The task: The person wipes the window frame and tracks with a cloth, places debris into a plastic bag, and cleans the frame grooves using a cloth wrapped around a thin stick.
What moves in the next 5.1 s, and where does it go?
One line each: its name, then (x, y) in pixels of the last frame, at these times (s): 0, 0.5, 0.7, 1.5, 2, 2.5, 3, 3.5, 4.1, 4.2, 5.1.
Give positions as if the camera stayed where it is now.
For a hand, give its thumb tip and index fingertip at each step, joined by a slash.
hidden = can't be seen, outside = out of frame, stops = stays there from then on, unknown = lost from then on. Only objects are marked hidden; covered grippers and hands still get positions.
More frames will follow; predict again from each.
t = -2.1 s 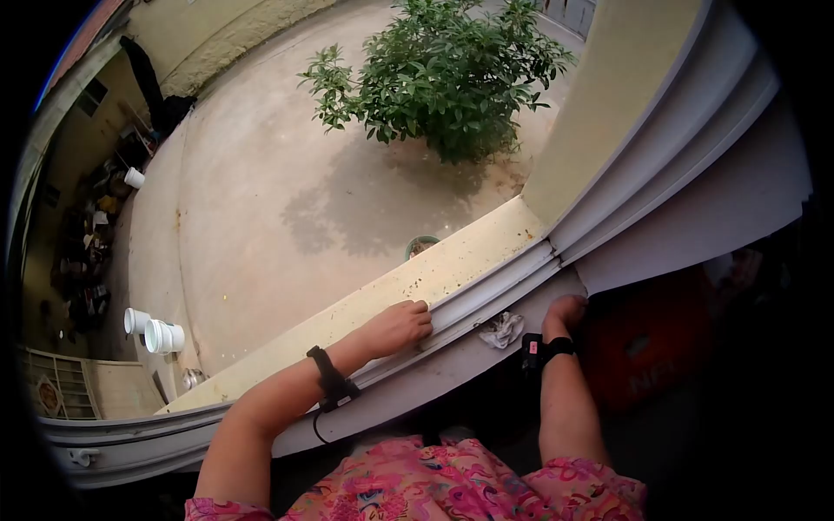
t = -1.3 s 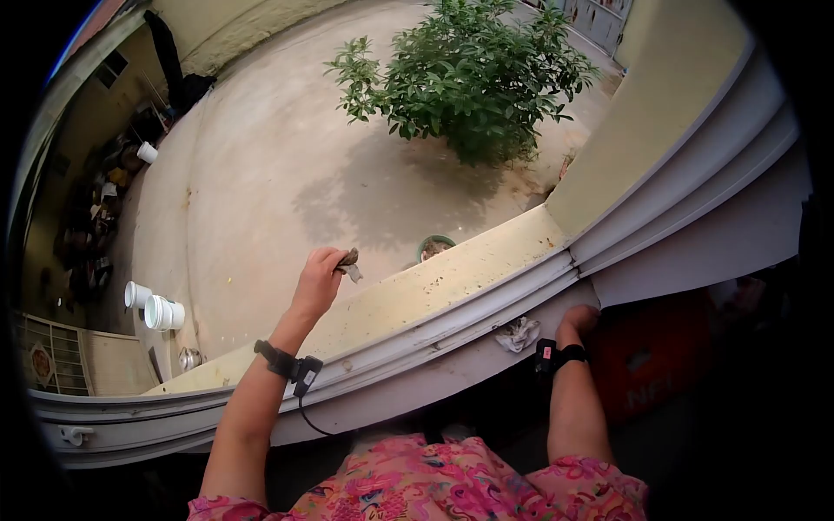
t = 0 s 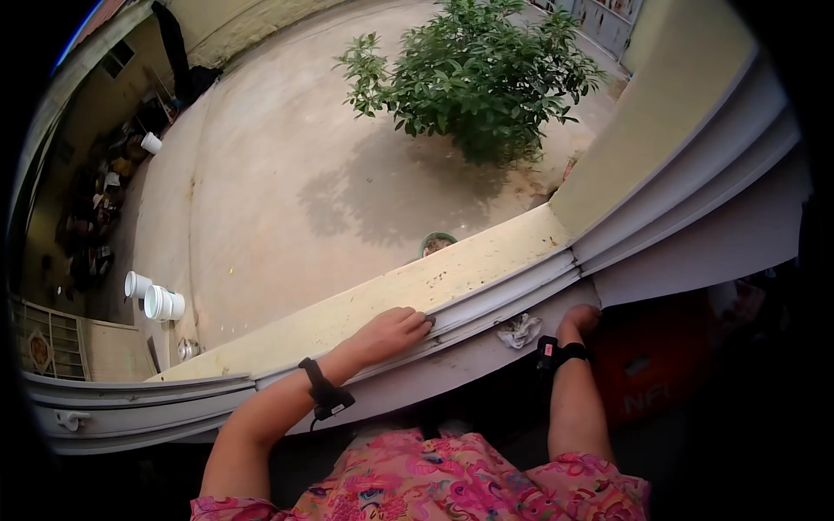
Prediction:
small dirty gray cloth: (429, 322) (412, 332) (404, 326) (367, 301) (409, 329) (376, 300) (344, 271) (446, 316) (394, 333) (393, 332) (405, 333)
left hand: (412, 336)/(428, 324) (399, 341)/(407, 326) (397, 339)/(401, 330) (354, 304)/(360, 295) (394, 345)/(409, 330) (371, 350)/(377, 342) (337, 278)/(339, 269) (433, 324)/(448, 319) (378, 341)/(394, 334) (373, 340)/(390, 329) (389, 346)/(405, 337)

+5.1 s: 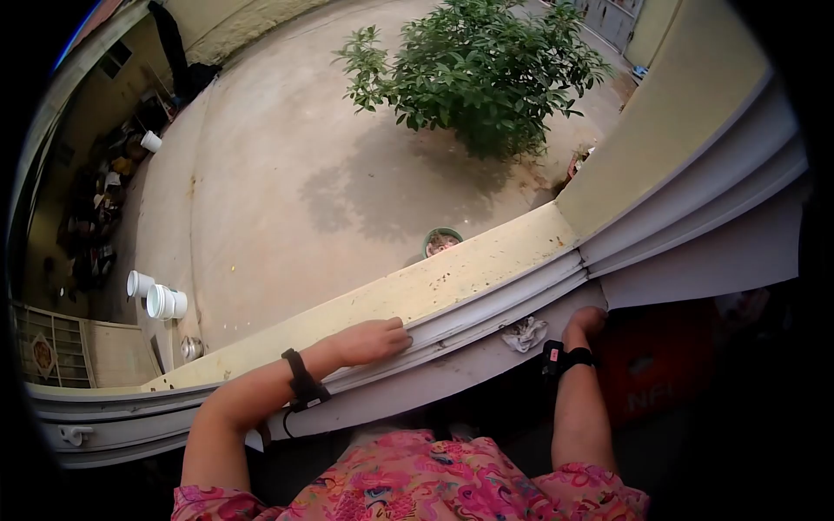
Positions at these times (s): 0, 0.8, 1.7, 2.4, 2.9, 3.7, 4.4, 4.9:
small dirty gray cloth: (408, 337) (382, 248) (298, 377) (399, 343) (450, 323) (466, 309) (373, 268) (428, 309)
left hand: (392, 351)/(407, 341) (377, 254)/(384, 241) (297, 389)/(297, 378) (391, 350)/(387, 349) (432, 334)/(437, 327) (452, 328)/(460, 321) (368, 266)/(370, 254) (415, 316)/(424, 309)

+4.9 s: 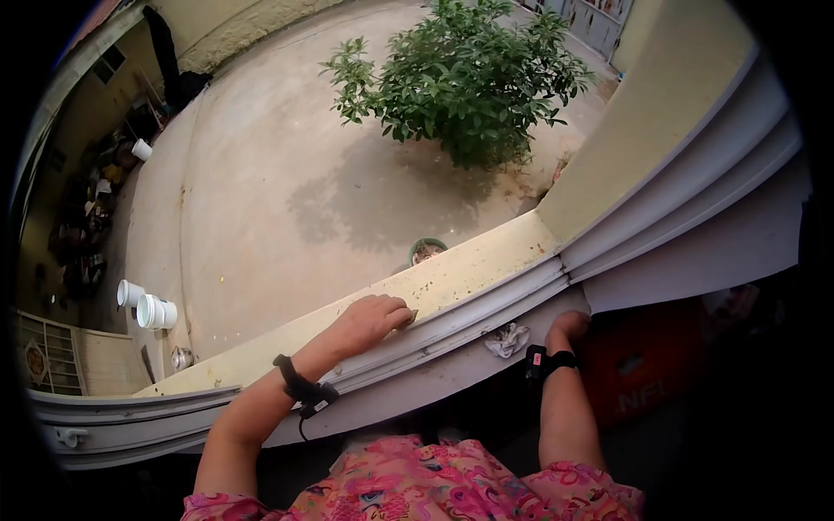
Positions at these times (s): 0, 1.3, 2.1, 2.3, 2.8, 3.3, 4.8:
small dirty gray cloth: (410, 317) (336, 305) (342, 365) (396, 340) (502, 287) (566, 261) (565, 260)
left hand: (398, 324)/(407, 316) (331, 317)/(333, 307) (331, 376)/(337, 370) (384, 355)/(392, 345) (491, 303)/(491, 299) (557, 274)/(558, 268) (555, 273)/(551, 270)

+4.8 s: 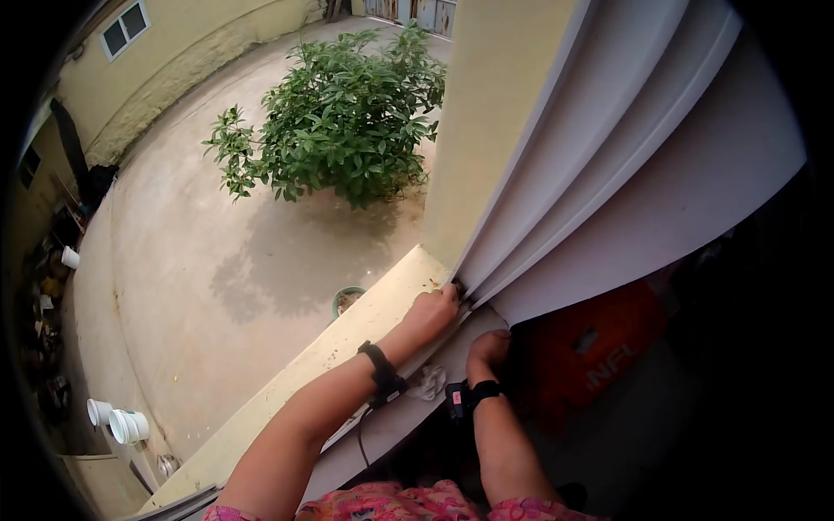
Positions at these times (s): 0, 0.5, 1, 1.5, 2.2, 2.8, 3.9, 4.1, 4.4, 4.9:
small dirty gray cloth: (459, 289) (431, 314) (458, 291) (376, 372) (258, 459) (305, 430) (334, 407) (317, 421) (271, 403) (209, 445)
left hand: (452, 305)/(448, 303) (424, 329)/(421, 326) (450, 305)/(449, 300) (360, 393)/(368, 384) (253, 469)/(256, 460) (297, 447)/(301, 439) (322, 421)/(331, 410) (309, 438)/(316, 428) (271, 417)/(271, 410) (211, 452)/(209, 453)

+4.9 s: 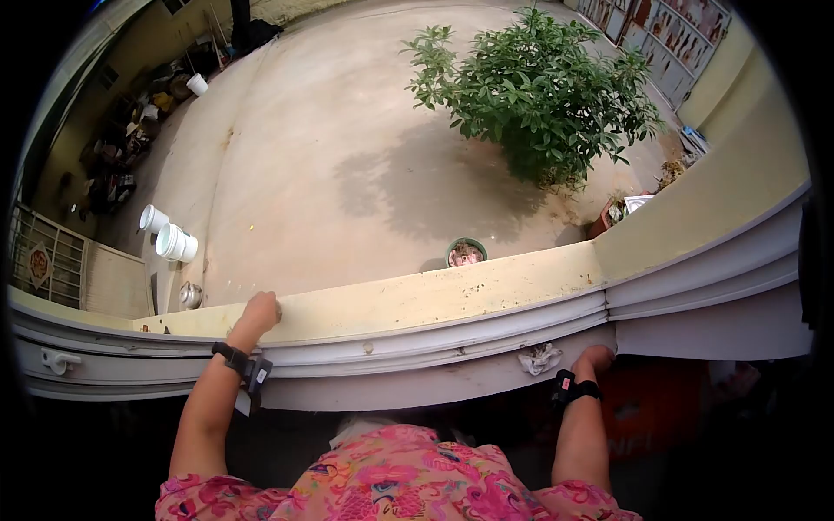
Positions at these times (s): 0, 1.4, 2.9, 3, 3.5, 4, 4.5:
small dirty gray cloth: (278, 302) hidden (418, 260) (410, 299) (436, 312) (455, 295) (456, 247)
left hand: (275, 310)/(271, 309) (425, 272)/(423, 270) (417, 273)/(416, 266) (398, 308)/(402, 302) (432, 313)/(437, 307) (444, 299)/(447, 294) (450, 253)/(452, 249)

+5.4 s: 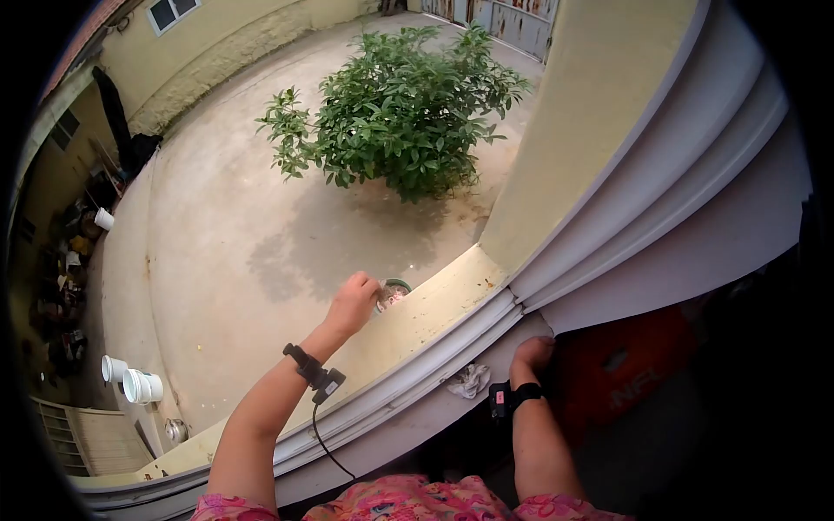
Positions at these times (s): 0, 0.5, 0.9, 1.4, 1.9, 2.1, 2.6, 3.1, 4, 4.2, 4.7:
small dirty gray cloth: (380, 294) (395, 282) (431, 331) (437, 325) (456, 265) (469, 303) (487, 277) (474, 252) (336, 360) (250, 343) (233, 416)
left hand: (376, 294)/(377, 292) (390, 282)/(392, 280) (426, 332)/(429, 330) (433, 333)/(438, 329) (449, 269)/(450, 265) (462, 307)/(461, 304) (477, 275)/(482, 270) (466, 256)/(470, 254) (321, 367)/(331, 365) (251, 355)/(254, 349) (231, 426)/(233, 422)

